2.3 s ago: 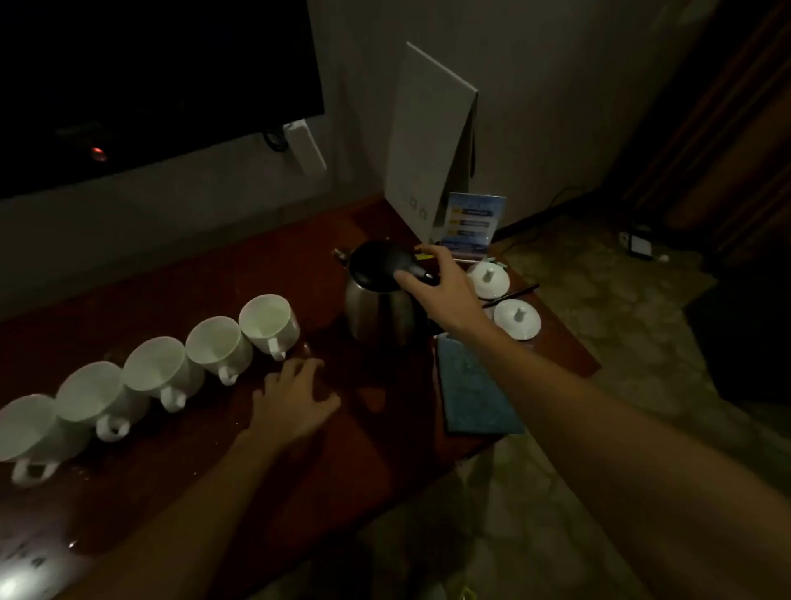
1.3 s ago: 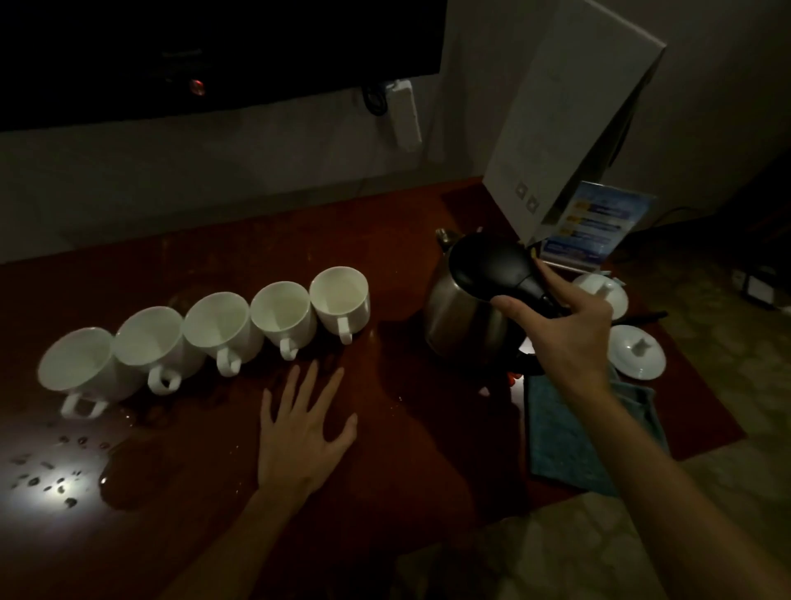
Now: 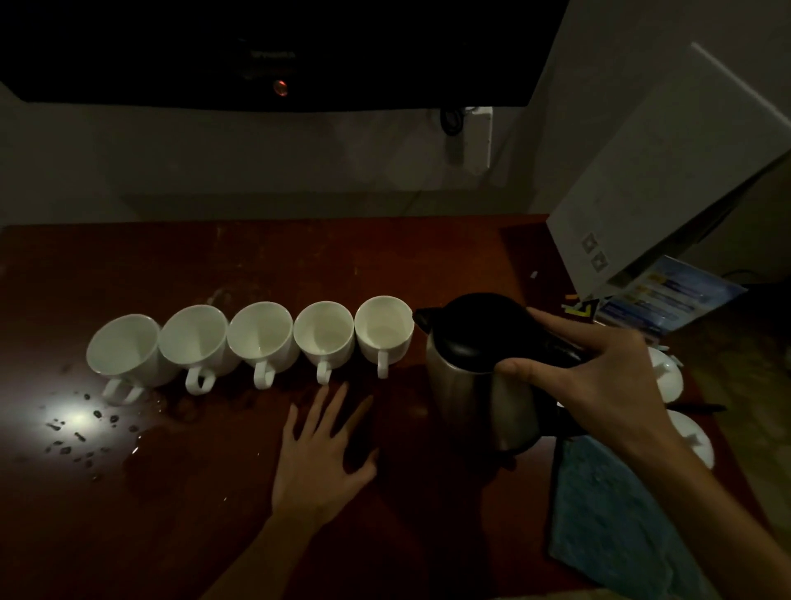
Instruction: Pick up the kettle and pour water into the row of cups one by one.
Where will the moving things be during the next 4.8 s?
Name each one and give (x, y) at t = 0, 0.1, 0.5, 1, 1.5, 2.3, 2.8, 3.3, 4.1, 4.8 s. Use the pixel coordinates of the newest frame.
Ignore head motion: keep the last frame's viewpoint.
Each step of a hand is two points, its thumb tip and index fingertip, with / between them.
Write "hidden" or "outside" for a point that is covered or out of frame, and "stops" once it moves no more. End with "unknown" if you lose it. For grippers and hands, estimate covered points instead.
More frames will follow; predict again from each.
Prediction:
stainless steel kettle with black lid: (491, 371) (484, 373) (478, 371) (474, 368) (471, 368) (468, 367) stops
right hand: (509, 370)/(525, 304) (505, 372)/(518, 304) (489, 363)/(510, 304) (489, 362)/(506, 301) (482, 358)/(505, 303) (479, 359)/(497, 300) (476, 359)/(496, 299) (480, 367)/(495, 300) (476, 363)/(492, 297) (470, 359)/(489, 296)

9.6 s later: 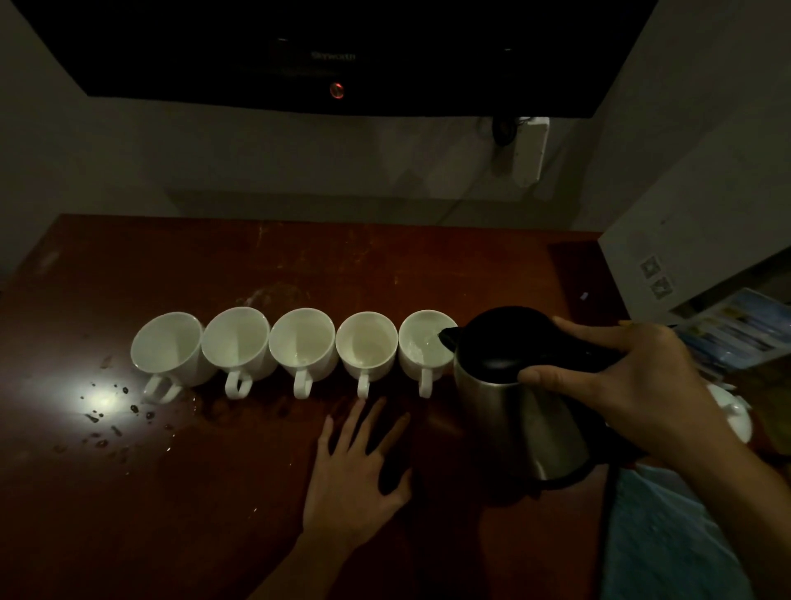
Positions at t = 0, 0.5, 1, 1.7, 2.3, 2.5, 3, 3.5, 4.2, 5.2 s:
stainless steel kettle with black lid: (522, 395) (520, 393) (517, 394) (525, 400) (490, 453) (451, 476) (354, 483) (365, 473) (381, 456) (373, 450)
left hand: (414, 472)/(405, 412) (414, 474)/(405, 413) (414, 471)/(405, 413) (413, 472)/(405, 412) (410, 471)/(403, 411) (388, 476)/(392, 418) (272, 498)/(286, 433) stops
right hand: (534, 388)/(545, 316) (531, 385)/(544, 313) (527, 386)/(540, 312) (537, 396)/(556, 326) (517, 472)/(553, 394) (479, 496)/(527, 419) (361, 490)/(431, 426) (369, 452)/(439, 397) (382, 421)/(442, 373) (365, 414)/(438, 366)

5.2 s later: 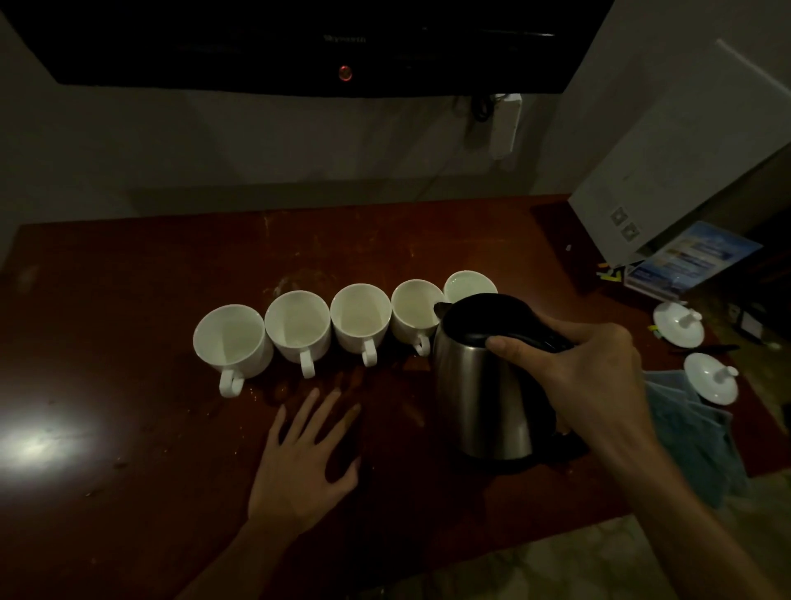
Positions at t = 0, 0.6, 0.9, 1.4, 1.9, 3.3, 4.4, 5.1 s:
right hand: (494, 344)/(524, 303) (487, 345)/(513, 302) (488, 346)/(513, 303) (487, 343)/(510, 307) (485, 344)/(511, 300) (483, 341)/(508, 299) (479, 341)/(506, 309) (486, 344)/(511, 304)

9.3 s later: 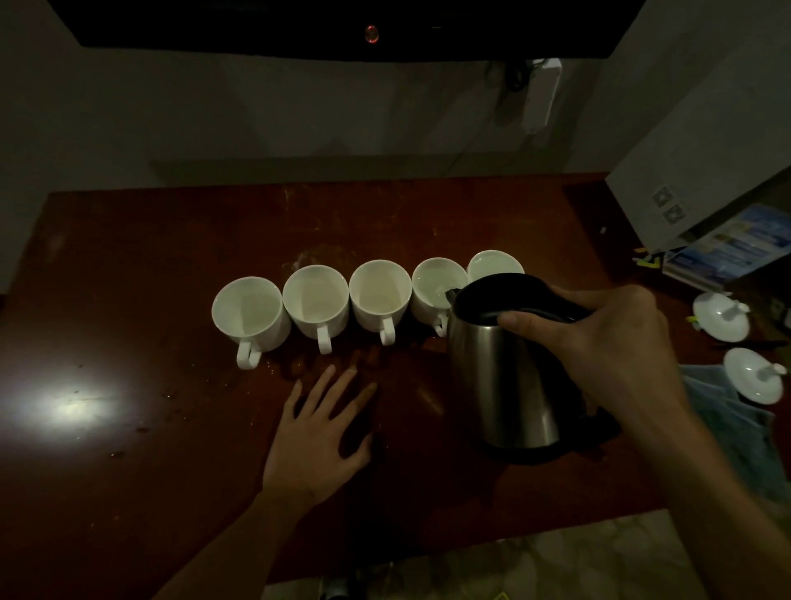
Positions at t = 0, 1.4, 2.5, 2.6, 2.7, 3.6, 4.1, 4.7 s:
stainless steel kettle with black lid: (512, 362) (511, 362) (511, 367) (507, 374) (500, 379) (410, 397) (406, 385) (411, 383)
left hand: (372, 433)/(369, 380) (373, 434)/(370, 380) (372, 434)/(369, 380) (373, 433)/(370, 381) (371, 433)/(370, 381) (329, 444)/(333, 394) stops
right hand: (505, 323)/(527, 283) (500, 317)/(527, 284) (517, 347)/(543, 296) (516, 356)/(540, 309) (512, 364)/(544, 312) (409, 368)/(467, 317) (399, 338)/(446, 314) (398, 331)/(446, 310)

